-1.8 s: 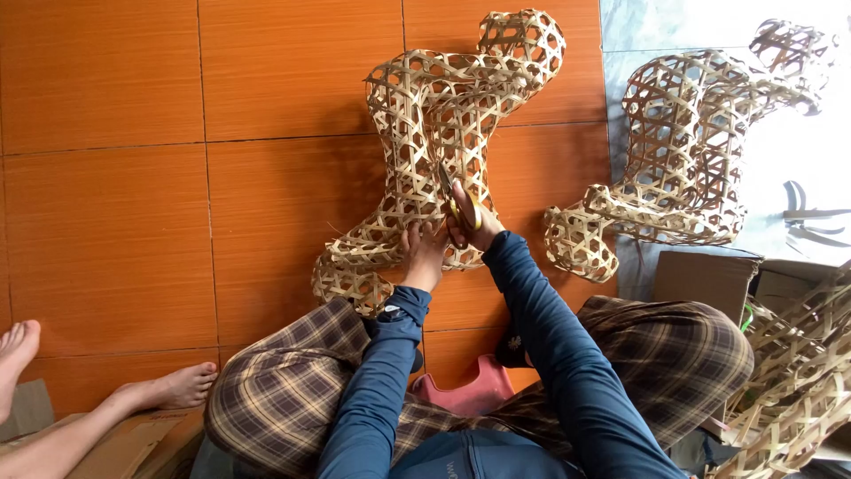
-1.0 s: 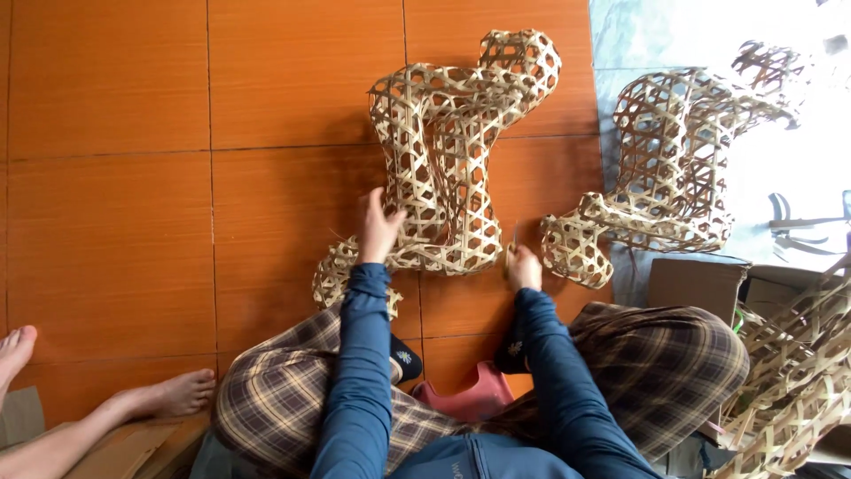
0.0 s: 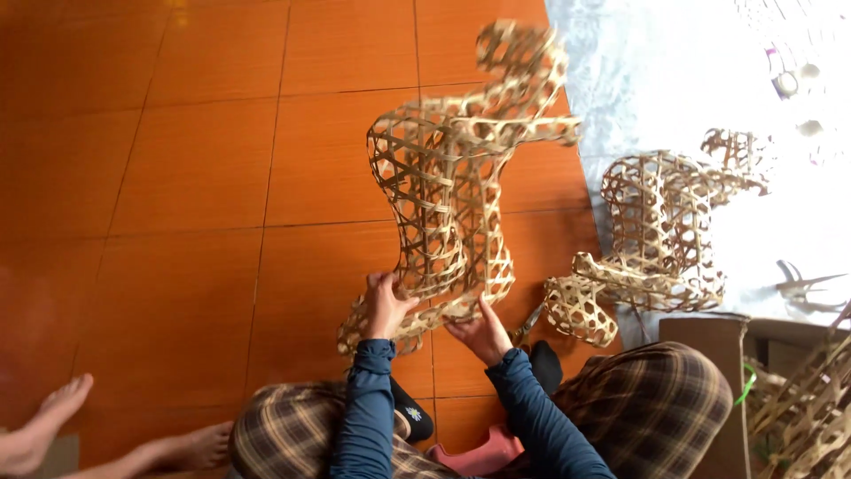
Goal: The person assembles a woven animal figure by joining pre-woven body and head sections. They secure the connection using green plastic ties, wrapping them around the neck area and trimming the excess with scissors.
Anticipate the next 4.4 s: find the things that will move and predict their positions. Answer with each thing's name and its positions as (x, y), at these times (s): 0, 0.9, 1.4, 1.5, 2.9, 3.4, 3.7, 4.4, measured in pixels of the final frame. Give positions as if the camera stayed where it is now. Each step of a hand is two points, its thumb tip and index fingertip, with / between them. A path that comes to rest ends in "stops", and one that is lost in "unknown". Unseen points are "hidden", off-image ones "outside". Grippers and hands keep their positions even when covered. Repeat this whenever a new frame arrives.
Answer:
woven bamboo animal figure lacking front legs: (419, 220) (370, 205) (405, 218) (407, 227) (440, 219) (438, 221) (439, 233) (457, 207)
woven bamboo animal figure: (485, 180) (608, 113) (629, 68) stops
thin bamboo strip: hidden hidden (502, 157) (514, 168) (527, 227) (526, 238) (546, 236) (491, 235)
left hand: (415, 298)/(395, 281) (346, 283)/(338, 274) (361, 288)/(354, 280) (367, 290)/(363, 282) (403, 319)/(389, 300) (412, 335)/(406, 307) (412, 337)/(417, 301) (429, 303)/(409, 286)
right hand: (480, 295)/(459, 297) (541, 189)/(547, 171) (487, 212)/(490, 208) (498, 209)/(502, 206) (537, 216)/(526, 209) (517, 239)/(505, 233) (525, 227)/(516, 217) (482, 247)/(494, 237)

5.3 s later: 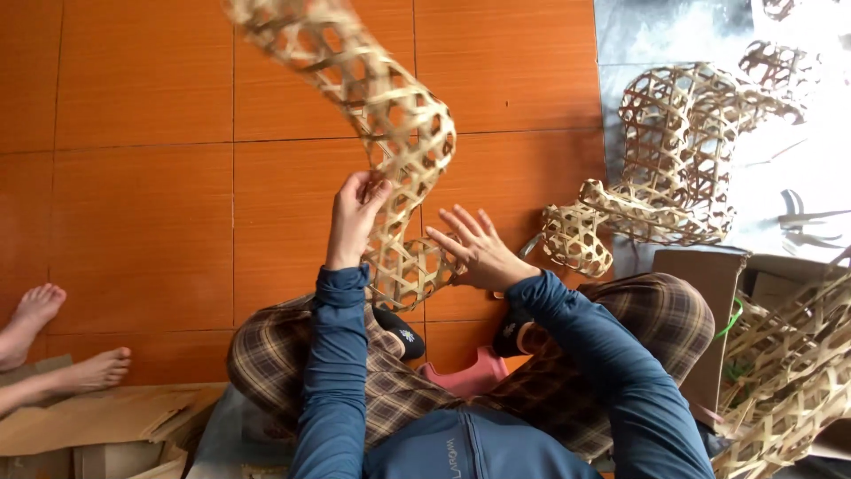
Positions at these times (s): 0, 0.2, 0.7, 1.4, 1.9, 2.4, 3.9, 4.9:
woven bamboo animal figure lacking front legs: (399, 140) (403, 140) (407, 102) (410, 94) (428, 97) (431, 100) (458, 92) (424, 93)
left hand: (388, 184)/(384, 178) (379, 177)/(386, 157) (409, 160)/(367, 87) (426, 146)/(409, 129) (442, 155)/(436, 143) (433, 149)/(440, 129) (448, 184)/(430, 123) (430, 174)/(410, 141)
right hand: (455, 286)/(425, 225) (442, 287)/(415, 230) (469, 197)/(437, 144) (459, 165)/(417, 154) (493, 166)/(515, 108) (446, 147)/(428, 117) (459, 201)/(470, 176) (437, 188)/(455, 124)

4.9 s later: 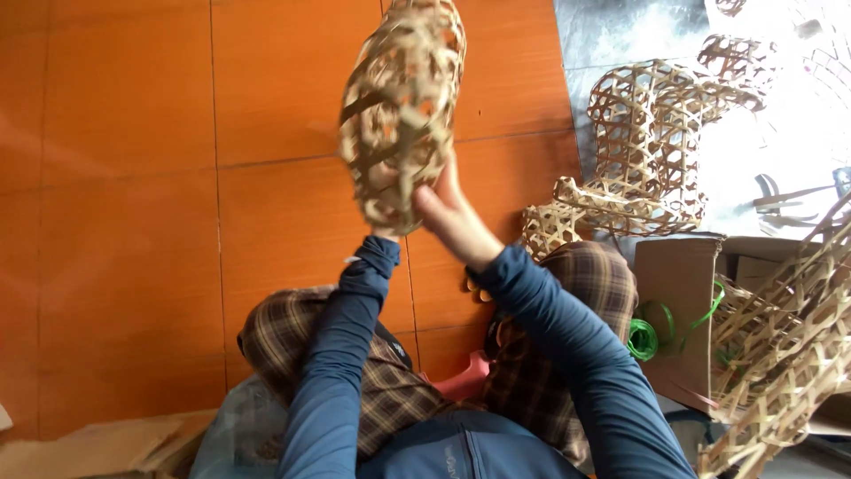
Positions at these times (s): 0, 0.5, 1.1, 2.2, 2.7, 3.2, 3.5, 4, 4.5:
woven bamboo animal figure lacking front legs: (406, 106) (323, 69) (255, 127) (249, 123) (302, 158) (380, 216) (372, 238) (369, 249) (388, 200)
left hand: (418, 185)/(397, 155) (337, 154)/(278, 117) (227, 244)/(113, 214) (198, 269)/(153, 233) (291, 252)/(237, 222) (327, 258)/(338, 244) (319, 259)/(332, 240) (327, 239)/(341, 219) (299, 265)/(311, 242)
right hand: (423, 191)/(436, 130) (524, 124)/(534, 94) (522, 129)/(536, 89) (533, 135)/(552, 89) (496, 205)/(497, 175) (472, 197)/(488, 167) (468, 190)/(489, 175) (480, 195)/(479, 196) (483, 184)/(500, 160)

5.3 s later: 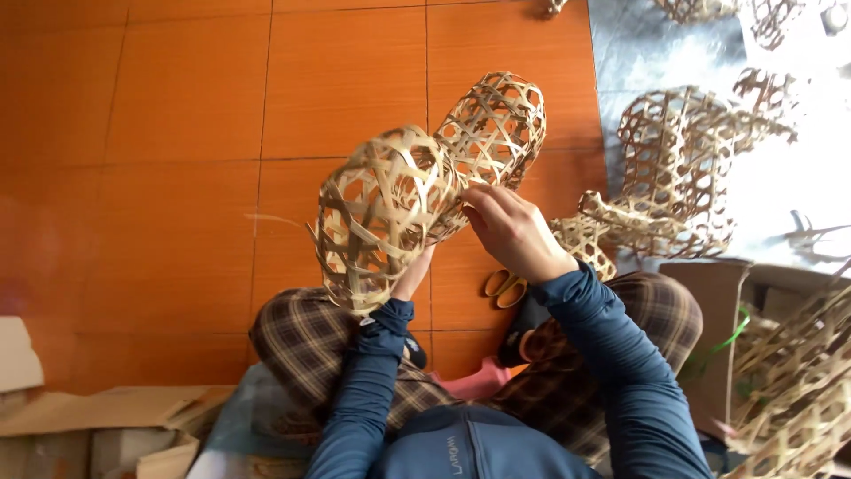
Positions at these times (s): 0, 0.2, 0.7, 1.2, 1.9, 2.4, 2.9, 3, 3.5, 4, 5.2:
woven bamboo animal figure lacking front legs: (432, 180) (439, 180) (451, 181) (444, 176) (399, 106) (350, 114) (420, 117) (432, 122) (435, 120) (351, 101) (384, 105)
narrow woven bamboo leg piece: hidden hidden hidden outside (812, 352) (456, 161) (414, 206) (415, 207) (421, 199) (478, 204) (567, 229)
left hand: (409, 246)/(425, 230) (400, 241)/(420, 224) (447, 230)/(444, 213) (439, 231)/(426, 209) (386, 163)/(340, 130) (370, 171)/(377, 160) (395, 167)/(390, 174) (404, 170)/(397, 173) (400, 166)/(409, 165) (371, 161)/(327, 140) (401, 195)/(373, 170)
right hand: (468, 212)/(465, 193) (478, 213)/(476, 198) (633, 140)/(680, 114) (787, 417)/(819, 434) outside (453, 223)/(456, 226) (443, 167)/(432, 161) (426, 151)/(406, 135) (420, 166)/(402, 162) (429, 177)/(430, 179) (435, 178)/(440, 162)

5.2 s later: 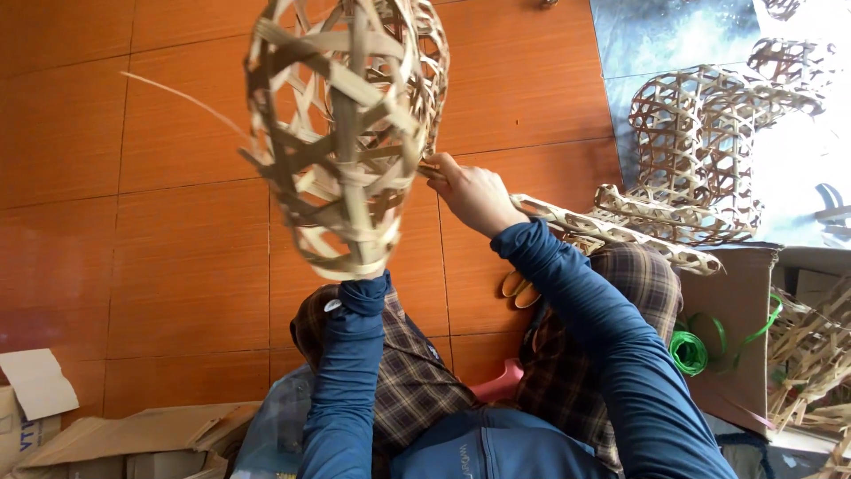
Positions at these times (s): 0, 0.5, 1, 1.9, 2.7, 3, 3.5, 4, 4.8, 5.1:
woven bamboo animal figure lacking front legs: (372, 113) (361, 125) (371, 120) (368, 134) (361, 132) (369, 134) (366, 136) (354, 128) (374, 143) (376, 166)
narrow woven bamboo leg piece: (572, 222) (524, 224) (482, 213) (473, 237) (486, 226) (492, 222) (458, 233) (449, 236) (436, 218) (442, 226)
left hand: (399, 203)/(368, 180) (400, 185)/(343, 171) (397, 187)/(362, 179) (397, 194)/(378, 191) (381, 192)/(354, 175) (383, 196)/(355, 175) (380, 197)/(353, 174) (379, 187)/(344, 173) (389, 201)/(408, 179) (400, 194)/(407, 173)
right hand: (430, 182)/(434, 166) (423, 181)/(424, 166) (427, 185)/(438, 172) (421, 196)/(428, 183) (415, 195)/(433, 190) (412, 195)/(431, 183) (410, 193)/(407, 196) (408, 215)/(409, 186) (411, 202)/(415, 177) (413, 211)/(427, 172)

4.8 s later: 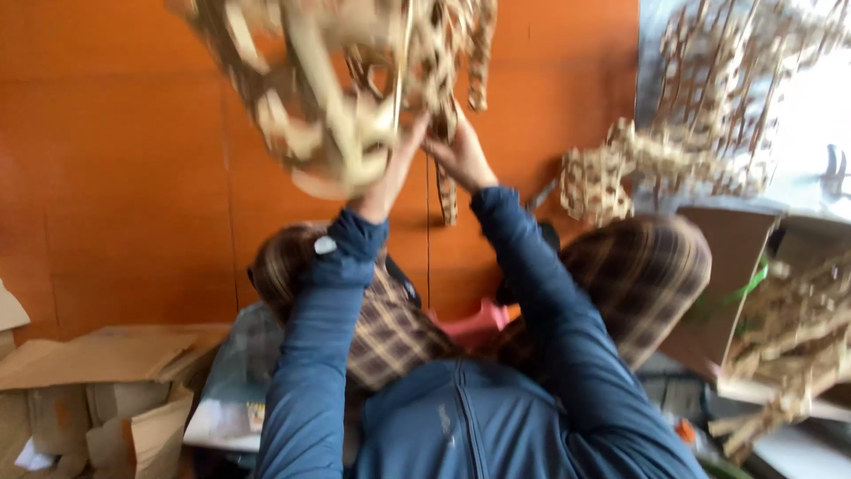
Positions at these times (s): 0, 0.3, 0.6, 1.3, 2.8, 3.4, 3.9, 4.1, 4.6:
woven bamboo animal figure lacking front legs: (379, 60) (381, 90) (374, 76) (372, 82) (342, 65) (386, 66) (385, 138) (402, 153) (453, 121)
narrow woven bamboo leg piece: (444, 160) (450, 170) (449, 144) (443, 168) (392, 155) (417, 213) (400, 261) (419, 271) (462, 261)
green plastic tie: (754, 279) (754, 279) (754, 279) (754, 279) (754, 279) (784, 306) (823, 318) outside (432, 133)
left hand: (392, 134)/(416, 110) (406, 127)/(416, 103) (401, 124)/(403, 118) (407, 129)/(388, 108) (392, 134)/(370, 136) (365, 142)/(355, 155) (362, 171)/(355, 182) (386, 183)/(371, 183) (439, 160)/(448, 158)
right hand: (418, 138)/(424, 109) (418, 148)/(439, 104) (430, 146)/(442, 126) (419, 155)/(420, 127) (379, 180)/(406, 156) (743, 316)/(745, 327) (834, 308)/(813, 312) outside (441, 176)/(438, 156)

